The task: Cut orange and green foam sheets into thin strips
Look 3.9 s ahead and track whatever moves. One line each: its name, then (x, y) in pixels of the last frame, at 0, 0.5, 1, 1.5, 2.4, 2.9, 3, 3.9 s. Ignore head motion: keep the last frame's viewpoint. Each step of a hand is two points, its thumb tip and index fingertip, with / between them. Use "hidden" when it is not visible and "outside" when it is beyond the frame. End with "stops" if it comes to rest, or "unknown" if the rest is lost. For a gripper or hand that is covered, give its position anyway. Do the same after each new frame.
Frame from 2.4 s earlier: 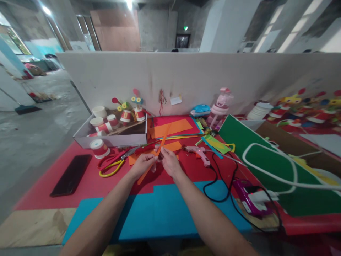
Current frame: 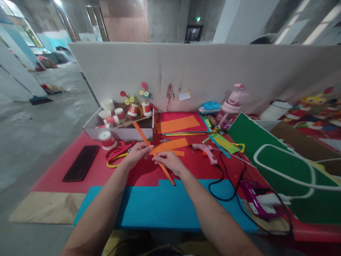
long thin orange foam strip: (154, 154) (156, 152) (155, 159) (155, 158) (148, 148) (135, 139) (134, 139) (160, 146)
left hand: (155, 147)/(149, 154) (158, 152)/(156, 155) (142, 139)/(140, 145) (124, 128)/(128, 135) (150, 141)/(148, 145) (137, 135)/(137, 137) (135, 134)/(136, 137) (160, 146)/(156, 150)
right hand: (152, 158)/(153, 161) (153, 155)/(154, 160) (154, 163)/(155, 167) (155, 161)/(155, 165) (149, 159)/(149, 166) (151, 162)/(151, 169) (151, 163)/(152, 170) (163, 144)/(159, 148)

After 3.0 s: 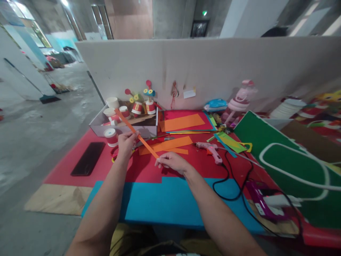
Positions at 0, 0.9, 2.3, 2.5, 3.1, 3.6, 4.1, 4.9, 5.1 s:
long thin orange foam strip: (138, 136) (164, 144) (166, 142) (168, 141) (176, 139) (190, 133) (181, 136) (174, 136) (174, 136)
left hand: (140, 132)/(140, 134) (163, 144)/(159, 147) (163, 142)/(161, 148) (159, 139)/(158, 146) (154, 137)/(152, 144) (162, 147)/(160, 151) (145, 147)/(143, 149) (155, 151)/(158, 150) (154, 150)/(156, 152)
right hand: (155, 160)/(156, 167) (167, 142)/(163, 145) (167, 141)/(168, 149) (171, 139)/(171, 147) (181, 134)/(182, 142) (175, 137)/(174, 144) (201, 129)/(198, 135) (195, 131)/(191, 135) (195, 131)/(191, 135)

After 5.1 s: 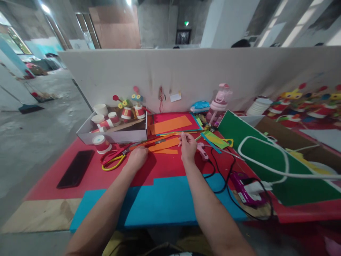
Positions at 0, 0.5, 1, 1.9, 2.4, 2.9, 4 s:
thin orange foam strip: (156, 151) (154, 152) (155, 169) (152, 172) stops
left hand: (145, 153)/(147, 155) (144, 149)/(145, 150) (155, 171)/(157, 167) (149, 174)/(148, 177) (145, 172)/(145, 175) (143, 173)/(144, 174) (142, 169)/(141, 174)
right hand: (181, 132)/(178, 136) (157, 156)/(160, 148) (166, 167)/(164, 169) (154, 175)/(155, 174) (155, 171)/(157, 171) (154, 171)/(159, 173) (156, 169)/(160, 172)

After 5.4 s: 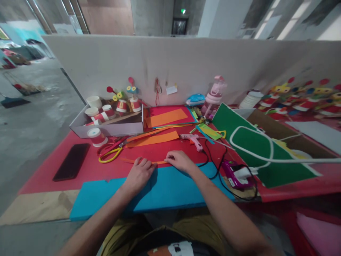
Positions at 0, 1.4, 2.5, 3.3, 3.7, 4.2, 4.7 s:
left hand: (151, 169)/(155, 164) (151, 170)/(159, 163) (153, 172)/(159, 167) (154, 171)/(161, 164) (148, 166)/(155, 160) (134, 164)/(136, 165) (132, 164)/(132, 166)
right hand: (164, 160)/(166, 161) (172, 159)/(175, 161) (156, 180)/(157, 162) (169, 174)/(174, 156) (152, 167)/(150, 153) (149, 166)/(147, 156) (146, 161)/(147, 163)

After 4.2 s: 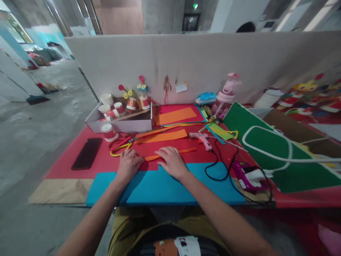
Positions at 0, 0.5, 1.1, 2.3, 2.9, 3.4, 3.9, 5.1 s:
thin orange foam strip: (163, 155) (163, 156) (163, 155) (163, 155) (163, 156) (164, 155) (166, 156) (170, 153)
left hand: (143, 159)/(144, 160) (141, 159)/(141, 162) (140, 158)/(138, 160) (141, 158)/(137, 161) (153, 161)/(151, 151) (163, 173)/(154, 158) (152, 170)/(148, 156) (158, 156)/(158, 158)
right hand: (157, 163)/(155, 153) (154, 158)/(155, 159) (155, 157)/(157, 156) (160, 161)/(157, 159) (157, 173)/(156, 157) (158, 170)/(156, 156) (156, 170)/(155, 157) (184, 128)/(181, 117)

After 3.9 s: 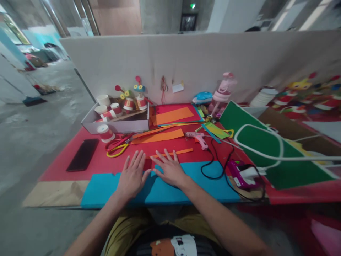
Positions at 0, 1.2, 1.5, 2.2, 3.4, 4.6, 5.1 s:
thin orange foam strip: (160, 155) (166, 152) (161, 126) (159, 123) stops
left hand: (148, 170)/(144, 156) (154, 156)/(154, 158) (154, 130)/(153, 133) (159, 134)/(159, 134) (164, 140)/(160, 125) (160, 146)/(156, 150) (151, 127)/(153, 131)
right hand: (152, 170)/(151, 157) (179, 128)/(176, 117) (167, 135)/(162, 134) (167, 135)/(157, 128) (166, 131)/(161, 129) (149, 158)/(144, 154) (158, 143)/(150, 131)

